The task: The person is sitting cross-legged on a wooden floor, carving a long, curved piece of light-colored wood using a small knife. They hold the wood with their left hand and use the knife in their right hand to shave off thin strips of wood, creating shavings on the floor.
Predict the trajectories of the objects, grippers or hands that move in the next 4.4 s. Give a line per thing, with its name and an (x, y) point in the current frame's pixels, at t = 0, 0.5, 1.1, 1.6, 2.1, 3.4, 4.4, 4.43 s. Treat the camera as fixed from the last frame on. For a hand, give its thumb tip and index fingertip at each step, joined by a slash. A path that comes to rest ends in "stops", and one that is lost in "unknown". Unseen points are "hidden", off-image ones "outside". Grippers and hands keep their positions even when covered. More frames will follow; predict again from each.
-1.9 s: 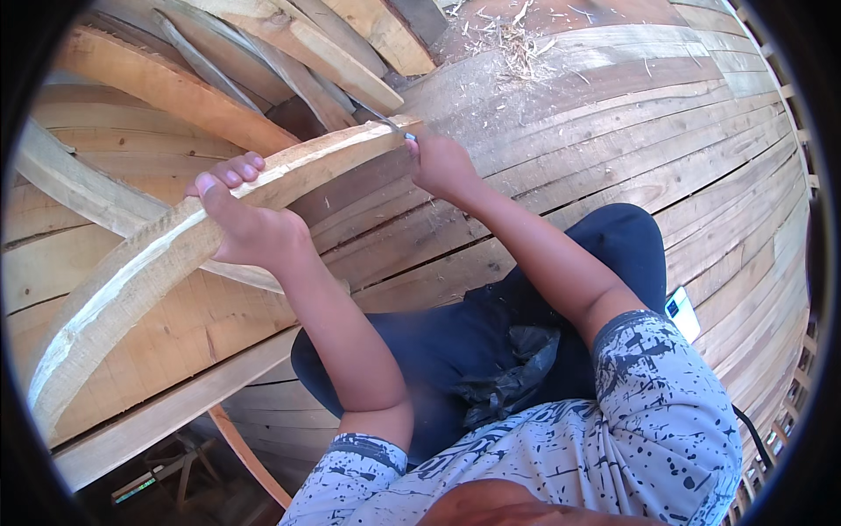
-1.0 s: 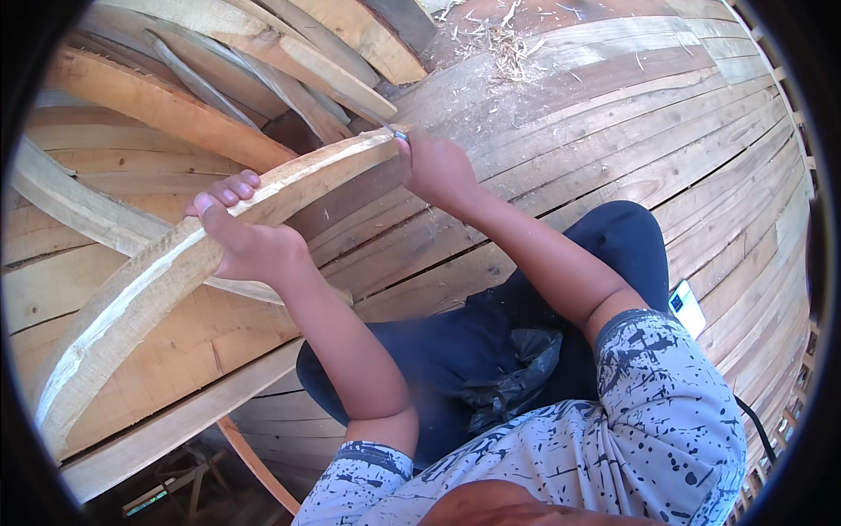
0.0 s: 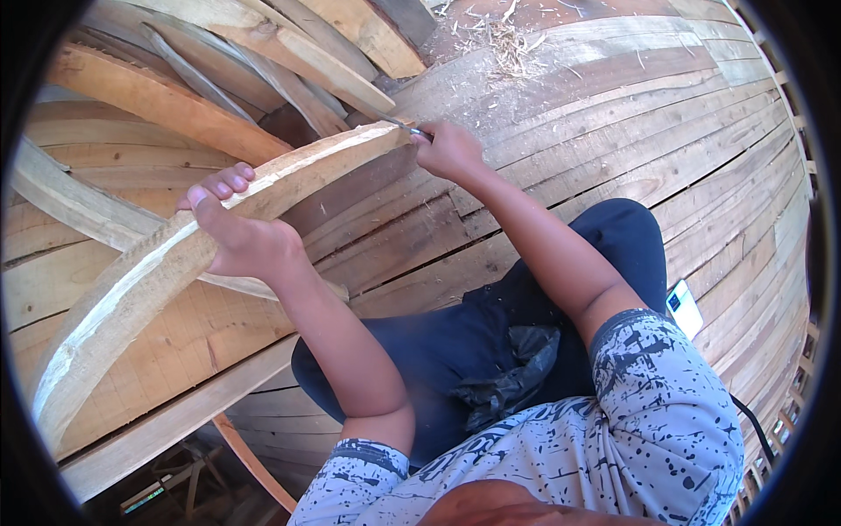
small carving knife: (410, 129) (429, 119) (409, 121) (407, 120) (414, 118) (449, 101) (399, 127) (401, 124)
left hand: (203, 188)/(206, 202) (206, 183)/(206, 198) (211, 180)/(212, 195) (213, 179)/(215, 195) (220, 177)/(224, 193) (212, 181)/(211, 196) stops
right hand: (418, 140)/(421, 137) (430, 125)/(435, 127) (409, 127)/(435, 154) (411, 126)/(433, 154) (418, 118)/(437, 150) (441, 109)/(443, 124) (405, 134)/(415, 153) (405, 133)/(416, 152)

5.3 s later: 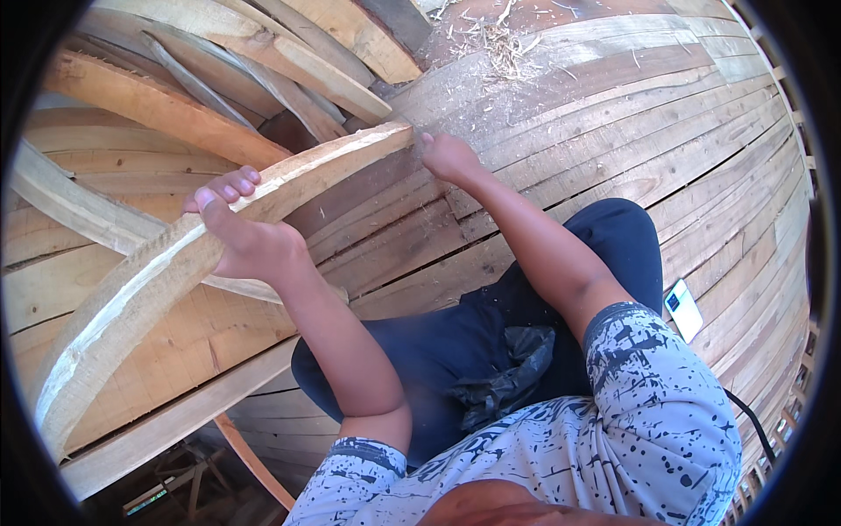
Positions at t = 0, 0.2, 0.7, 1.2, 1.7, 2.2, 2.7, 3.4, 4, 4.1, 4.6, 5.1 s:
long curved light-colored wood piece: (183, 254) (188, 259) (203, 247) (205, 245) (205, 238) (207, 238) (206, 239) (208, 238) (207, 244) (191, 261) (175, 265) (177, 262)
small carving knife: (420, 131) (430, 128) (392, 126) (399, 119) (440, 114) (434, 117) (424, 116) (429, 116) (434, 108) (416, 113) (422, 148) (408, 139)
left hand: (212, 190)/(209, 204) (209, 200)/(208, 210) (224, 189)/(222, 196) (229, 183)/(226, 191) (230, 184)/(226, 192) (234, 182)/(227, 190) (233, 183)/(233, 196) (237, 181)/(234, 192) (230, 185)/(227, 197) (217, 194)/(213, 209) (205, 200)/(192, 210) (202, 200)/(195, 210)
right hand: (417, 143)/(427, 155) (432, 141)/(444, 151) (400, 134)/(415, 148) (408, 125)/(422, 139) (433, 117)/(439, 131) (425, 117)/(436, 135) (419, 119)/(429, 136) (425, 121)/(435, 136) (435, 117)/(447, 128) (418, 121)/(428, 134) (419, 146)/(430, 160) (413, 147)/(425, 156)

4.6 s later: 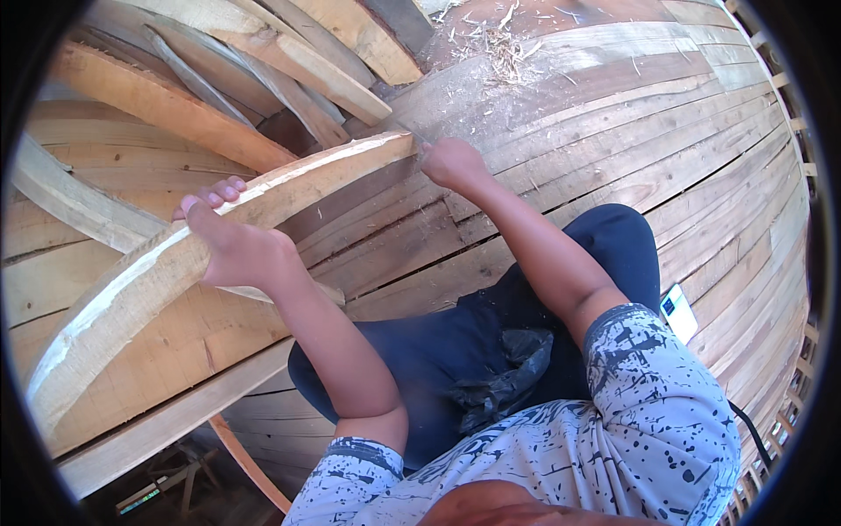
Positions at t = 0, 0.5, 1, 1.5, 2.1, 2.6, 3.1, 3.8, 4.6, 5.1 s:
small carving knife: (423, 147) (409, 138) (419, 123) (408, 126) (437, 120) (394, 135) (387, 141) (387, 134) (432, 142) (424, 156)
right hand: (420, 145)/(431, 159) (414, 146)/(426, 155) (424, 126)/(429, 136) (410, 130)/(428, 161) (426, 93)/(446, 128) (406, 137)/(412, 141) (405, 149)/(416, 153) (407, 150)/(417, 153) (431, 152)/(437, 155) (427, 152)/(438, 162)

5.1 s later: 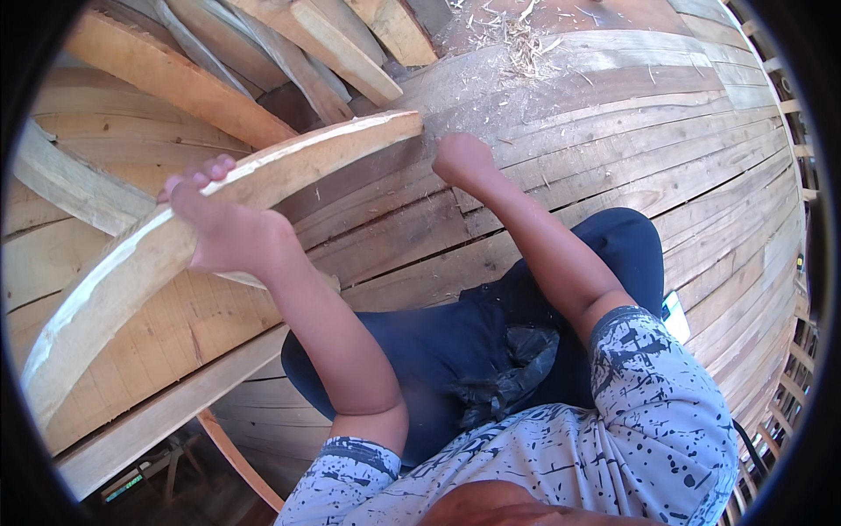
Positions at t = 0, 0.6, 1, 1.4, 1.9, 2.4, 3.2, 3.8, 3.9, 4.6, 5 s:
long curved light-colored wood piece: (159, 245) (175, 240) (176, 245) (172, 245) (177, 243) (179, 236) (178, 246) (179, 237) (179, 231) (193, 234) (206, 234)
small carving knife: (435, 142) (397, 118) (405, 109) (402, 115) (399, 105) (411, 108) (415, 111) (429, 114) (431, 115) (404, 118) (390, 106)
left hand: (181, 172)/(175, 183) (199, 175)/(202, 184) (203, 170)/(199, 181) (207, 167)/(193, 179) (205, 169)/(192, 179) (211, 164)/(197, 179) (209, 160)/(201, 174) (209, 162)/(198, 176) (208, 156)/(195, 167) (239, 195)/(211, 182) (255, 203)/(222, 184)
right hand: (438, 138)/(449, 149) (408, 129)/(421, 141) (417, 121)/(428, 136) (416, 120)/(425, 134) (417, 122)/(425, 134) (425, 122)/(432, 131) (426, 121)/(431, 132) (424, 128)/(430, 140) (429, 124)/(435, 137) (406, 129)/(419, 138) (408, 121)/(419, 131)

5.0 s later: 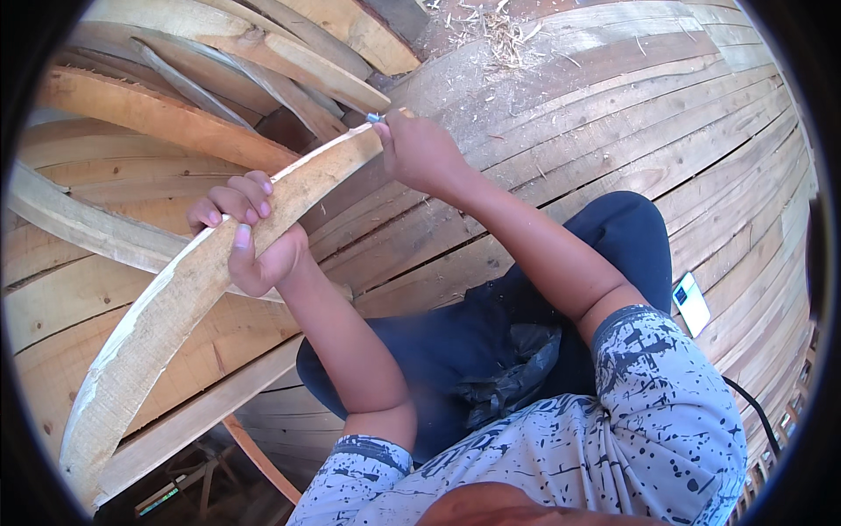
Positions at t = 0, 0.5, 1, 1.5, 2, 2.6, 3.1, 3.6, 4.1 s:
long curved light-colored wood piece: (206, 259) (210, 260) (211, 259) (216, 264) (196, 258) (193, 251) (196, 246) stops
small carving knife: (374, 118) (396, 119) (410, 122) (413, 118) (398, 114) (393, 120) (400, 117) (405, 114) (417, 106)
left hand: (245, 229)/(215, 216) (252, 236)/(219, 220) (260, 238)/(227, 218) (264, 239)/(225, 219) (224, 246)/(209, 212) (210, 234)/(223, 201) (218, 194)/(222, 207) (223, 194)/(221, 208) (226, 190)/(226, 206)
right hand: (393, 131)/(406, 139) (404, 126)/(414, 141) (405, 128)/(415, 143) (417, 124)/(426, 134) (406, 127)/(418, 141) (407, 124)/(419, 133) (409, 130)/(420, 141) (422, 123)/(433, 126) (422, 111)/(434, 126)

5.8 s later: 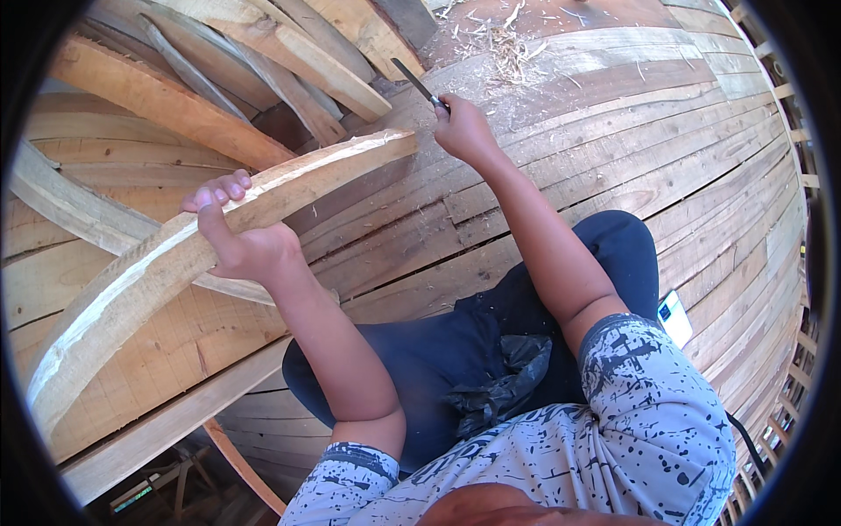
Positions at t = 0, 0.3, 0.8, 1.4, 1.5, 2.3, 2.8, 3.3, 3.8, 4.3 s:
long curved light-colored wood piece: (180, 251) (177, 252) (177, 252) (179, 252) (181, 249) (181, 248) (182, 246) (184, 235) (172, 268) (170, 216)
small carving knife: (432, 99) (428, 113) (399, 130) (403, 138) (413, 137) (394, 134) (419, 138) (417, 121) (449, 130) (484, 133)
left hand: (210, 192)/(202, 205) (208, 193)/(200, 206) (207, 195)/(199, 205) (210, 189)/(205, 199) (210, 192)/(203, 202) (216, 189)/(206, 202) (218, 184)/(206, 197) (245, 169)/(230, 185) (274, 185)/(253, 196) (340, 156)/(312, 160)
right hand: (433, 111)/(434, 103) (427, 122)/(428, 115) (406, 146)/(417, 159) (409, 144)/(417, 157) (404, 144)/(415, 158) (410, 146)/(417, 159) (430, 151)/(432, 155) (429, 141)/(434, 143) (458, 157)/(461, 156) (495, 152)/(493, 169)

